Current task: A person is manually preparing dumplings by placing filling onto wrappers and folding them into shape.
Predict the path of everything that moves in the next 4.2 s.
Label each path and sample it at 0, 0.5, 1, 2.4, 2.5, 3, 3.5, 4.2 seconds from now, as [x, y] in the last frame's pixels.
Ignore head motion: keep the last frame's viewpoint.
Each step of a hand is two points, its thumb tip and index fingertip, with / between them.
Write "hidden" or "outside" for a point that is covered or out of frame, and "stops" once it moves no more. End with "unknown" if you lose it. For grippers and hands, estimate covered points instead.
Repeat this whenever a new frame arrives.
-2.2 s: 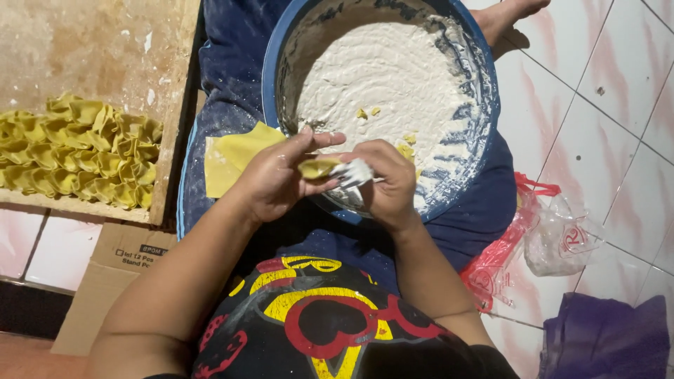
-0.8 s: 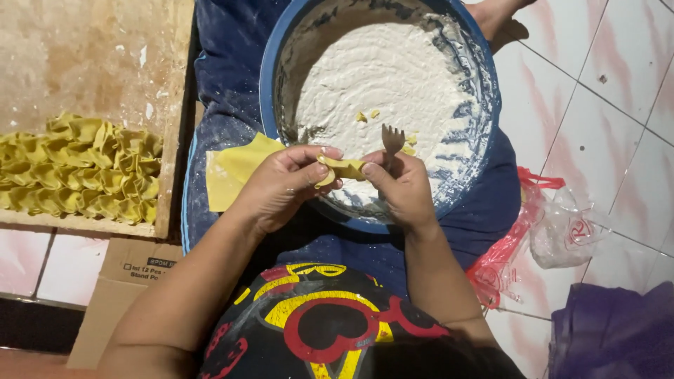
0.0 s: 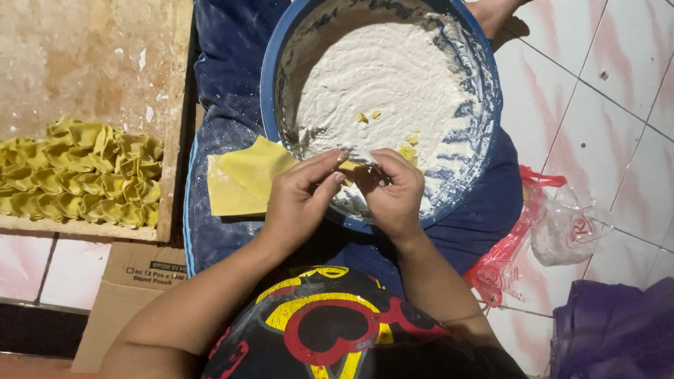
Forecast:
metal fork: [369, 163] [346, 151] [341, 152] [344, 145] [347, 143] [345, 143] [344, 143] [333, 152]
yellow dumpling wrapper: [349, 166] [265, 152] [27, 133] hidden hidden hidden hidden hidden
yellow dumpling wrapper: [256, 165] [256, 165] [256, 165] [284, 141] [303, 148] [255, 146] [257, 151] [256, 143]
left hand: [342, 176]/[347, 153] [277, 161]/[267, 136] [28, 125]/[23, 134] [299, 161]/[295, 167] [295, 166]/[290, 165] [199, 136]/[213, 133] [230, 154]/[227, 133] [210, 143]/[225, 133]
right hand: [348, 166]/[352, 164] [352, 158]/[346, 158] [357, 167]/[345, 155] [358, 160]/[353, 152] [365, 159]/[359, 153] [360, 151]/[353, 148] [365, 158]/[357, 154] [344, 167]/[336, 157]

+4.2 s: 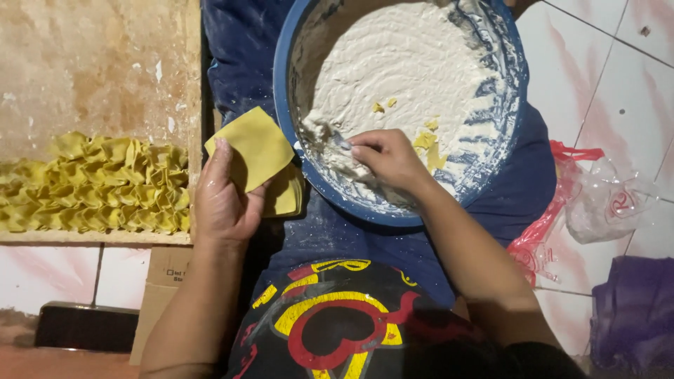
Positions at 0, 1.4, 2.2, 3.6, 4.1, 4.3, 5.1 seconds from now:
metal fork: [342, 143] [362, 142] [351, 148] [354, 173] [377, 152] [367, 175] [381, 146]
yellow dumpling wrapper: [253, 148] [244, 134] [247, 140] [302, 197] [324, 170] [319, 176] [332, 173]
left hand: [217, 148]/[231, 137] [189, 128]/[229, 109] [198, 135]/[231, 118] [311, 138]/[348, 167] [319, 175]/[337, 148] [326, 169]/[333, 149] [329, 171]/[333, 155]
right hand: [354, 157]/[346, 148] [381, 155]/[374, 151] [367, 166]/[357, 159] [333, 179]/[331, 146] [348, 159]/[350, 156] [336, 172]/[336, 165] [360, 167]/[358, 158]

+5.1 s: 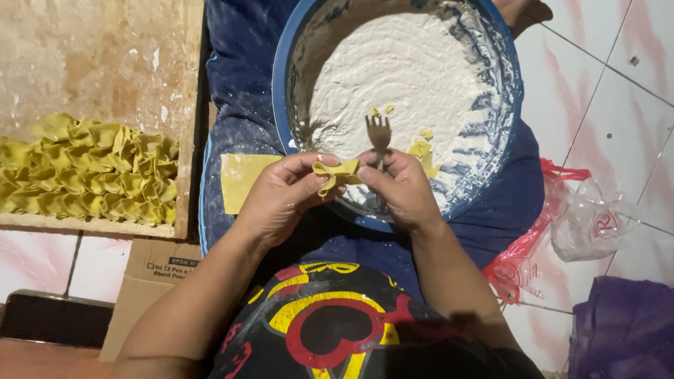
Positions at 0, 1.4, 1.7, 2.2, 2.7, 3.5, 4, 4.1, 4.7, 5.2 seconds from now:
metal fork: [380, 153] [353, 140] [352, 137] [352, 139] [349, 139] [349, 137] [301, 165] [303, 157] [300, 168] [307, 162]
yellow dumpling wrapper: [337, 175] [206, 142] [17, 138] [23, 132] hidden hidden hidden hidden hidden hidden
yellow dumpling wrapper: [246, 180] [246, 180] [246, 180] [246, 180] [246, 180] [269, 163] [284, 169] [299, 184] [295, 193] [290, 182]
left hand: [329, 174]/[333, 158] [220, 149]/[208, 139] [23, 129]/[16, 137] [28, 132]/[17, 136] [276, 198]/[276, 184] [267, 187]/[264, 188] [285, 196]/[285, 200] [297, 201]/[297, 203] [281, 189]/[281, 189] [259, 191]/[260, 194]
right hand: [359, 172]/[358, 163] [359, 153]/[354, 152] [360, 151]/[357, 144] [360, 153]/[357, 144] [356, 152]/[354, 145] [356, 152]/[353, 150] [292, 179]/[297, 173] [292, 176]/[299, 172] [288, 192]/[291, 186] [289, 186]/[292, 173]

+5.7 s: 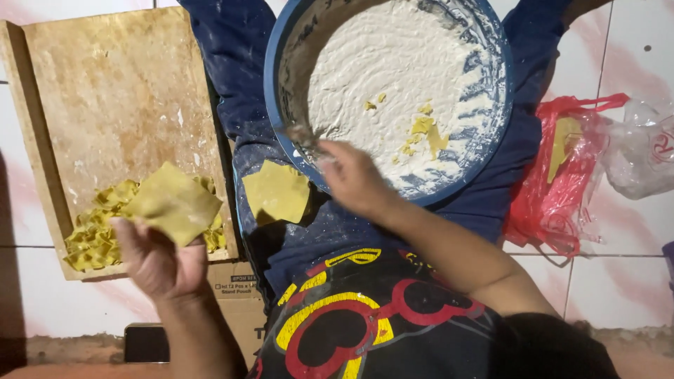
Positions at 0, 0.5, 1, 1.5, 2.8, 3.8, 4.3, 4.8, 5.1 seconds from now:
metal fork: [314, 145] [332, 141] [326, 136] [313, 132] [331, 159] [323, 132] [336, 156] [312, 172] [346, 144]
yellow dumpling wrapper: [175, 202] [258, 187] [259, 188] [255, 174] [226, 162] [231, 167] [242, 167] [295, 186] [286, 187]
left hand: [113, 222]/[136, 204] [231, 186]/[239, 165] [223, 188]/[238, 165] [216, 176]/[234, 157] [185, 172]/[200, 149] [190, 175]/[206, 155] [200, 174]/[217, 156] [252, 169]/[274, 170] [243, 170]/[266, 171]
right hand: [324, 164]/[311, 146] [339, 155]/[336, 150] [331, 152]/[327, 147] [329, 151]/[315, 144] [330, 154]/[327, 157] [333, 136]/[319, 130] [351, 160]/[337, 158] [337, 162]/[325, 161] [363, 142]/[354, 141]

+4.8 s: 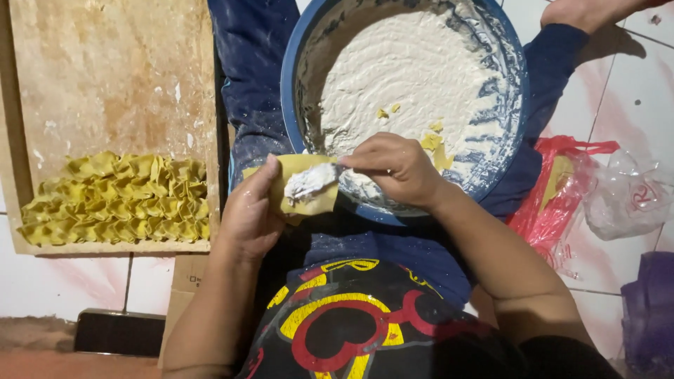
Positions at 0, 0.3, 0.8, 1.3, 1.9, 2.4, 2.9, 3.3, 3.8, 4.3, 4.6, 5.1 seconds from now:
metal fork: [330, 173] [365, 149] [339, 167] [352, 144] [336, 130] [331, 151] [324, 152] [324, 175] [325, 184] [345, 178] [356, 178] [341, 187]
yellow dumpling wrapper: [306, 184] [296, 185] [297, 174] [232, 157] [241, 158] [247, 161] [263, 155] [267, 156] [307, 166] [303, 188] [320, 181] [321, 169]
left hand: [267, 162]/[288, 166] [257, 162]/[278, 166] [254, 158]/[279, 154] [186, 159]/[210, 140] [197, 159]/[217, 141] [207, 159]/[228, 142] [222, 156]/[246, 141] [222, 156]/[249, 142] [270, 157]/[314, 158] [287, 158]/[320, 157] [314, 180]/[323, 166] [322, 178]/[326, 167]
right hand: [356, 165]/[345, 163] [381, 149]/[374, 148] [366, 162]/[356, 162] [367, 158]/[360, 152] [344, 140]/[339, 136] [328, 142]/[324, 141] [344, 165]/[336, 155] [348, 179]/[335, 173] [332, 171]/[326, 170] [339, 176]/[329, 173] [337, 179]/[334, 174] [338, 178]/[332, 169]

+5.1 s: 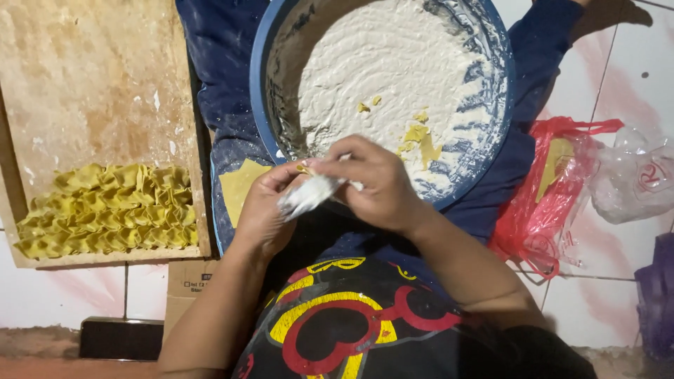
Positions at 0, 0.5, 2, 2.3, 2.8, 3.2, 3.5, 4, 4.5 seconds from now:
metal fork: [322, 187] [366, 155] [349, 146] [346, 146] [340, 149] [376, 152] [367, 153] [353, 143] [345, 169]
yellow dumpling wrapper: [303, 169] [330, 176] [53, 181] [73, 175] hidden hidden hidden hidden hidden
yellow dumpling wrapper: [243, 184] [243, 184] [243, 184] [243, 184] [243, 184] [265, 187] [278, 188] [243, 173] [292, 168]
left hand: [307, 177]/[311, 166] [323, 180]/[320, 166] [64, 175]/[47, 184] [78, 179]/[71, 172] [113, 162]/[109, 159] [294, 220]/[293, 214] [293, 217]/[290, 214] [222, 174]/[234, 160] [257, 161]/[279, 151]
right hand: [319, 178]/[312, 169] [346, 172]/[343, 167] [355, 152]/[350, 149] [351, 152]/[346, 148] [348, 155]/[343, 153] [392, 162]/[388, 160] [379, 160]/[379, 163] [365, 155]/[358, 149] [364, 175]/[357, 167]

